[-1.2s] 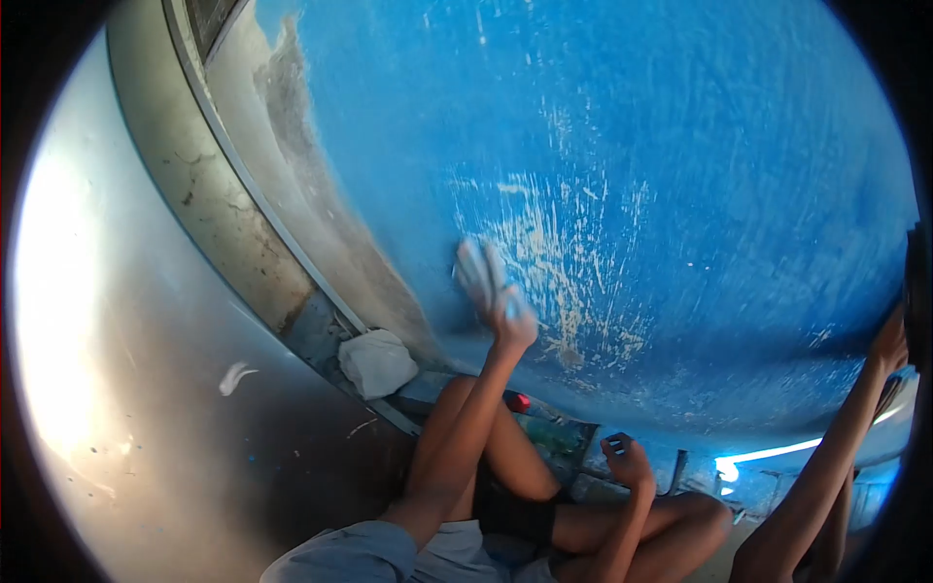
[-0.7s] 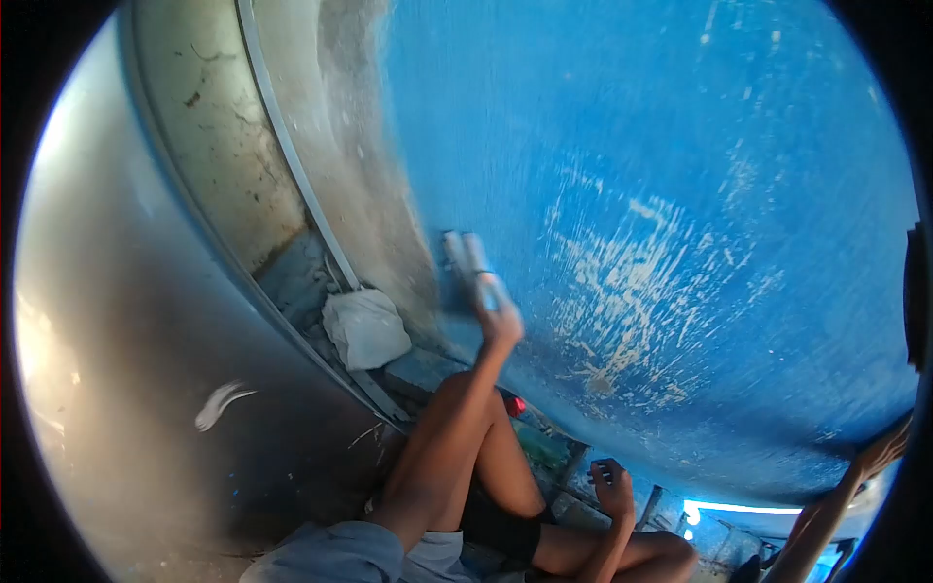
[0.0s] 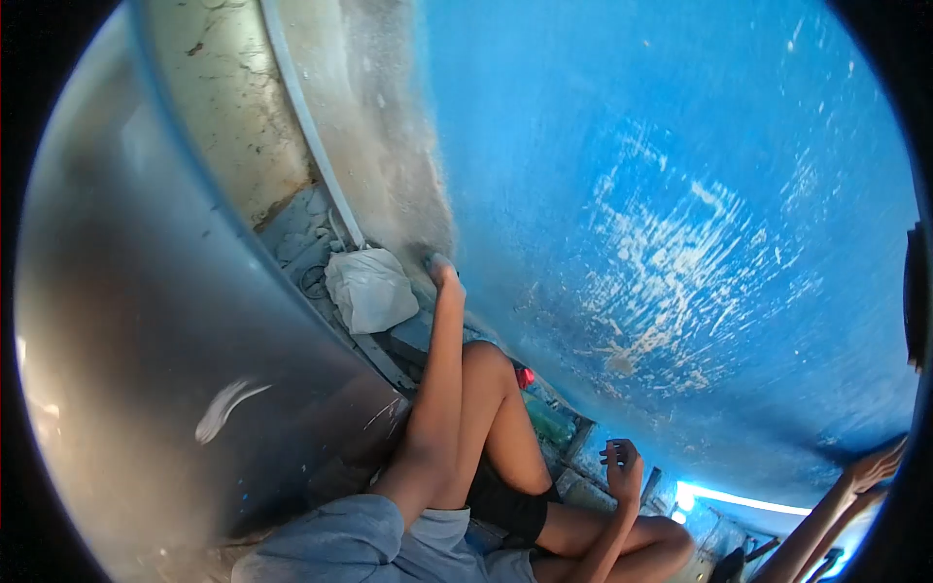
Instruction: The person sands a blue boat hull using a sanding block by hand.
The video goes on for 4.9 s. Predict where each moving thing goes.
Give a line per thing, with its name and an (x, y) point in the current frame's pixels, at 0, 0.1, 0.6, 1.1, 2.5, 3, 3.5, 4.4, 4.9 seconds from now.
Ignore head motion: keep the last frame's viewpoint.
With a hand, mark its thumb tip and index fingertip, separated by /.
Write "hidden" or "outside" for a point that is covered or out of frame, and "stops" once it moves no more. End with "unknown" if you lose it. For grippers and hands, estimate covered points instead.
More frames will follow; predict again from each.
small sanding block: (434, 262) (437, 226) (426, 244) (423, 260) (433, 246) (424, 275) (433, 262) (433, 237) (430, 267)
left hand: (427, 225)/(435, 225) (435, 204)/(440, 201) (421, 215)/(428, 212) (416, 229)/(418, 233) (435, 232)/(429, 226) (419, 238)/(425, 234) (426, 242)/(429, 239) (434, 228)/(433, 225) (437, 236)/(423, 229)

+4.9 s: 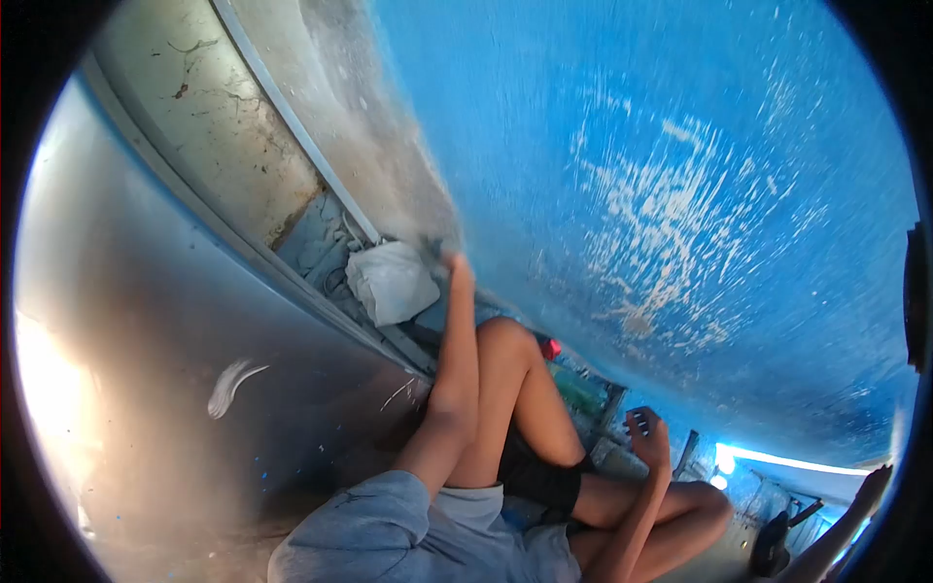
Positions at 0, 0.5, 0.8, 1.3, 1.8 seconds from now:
small sanding block: (446, 252) (436, 221) (438, 237) (435, 193) (436, 241)
left hand: (447, 221)/(433, 216) (432, 208)/(425, 205) (431, 216)/(428, 213) (442, 201)/(433, 194) (435, 205)/(434, 205)

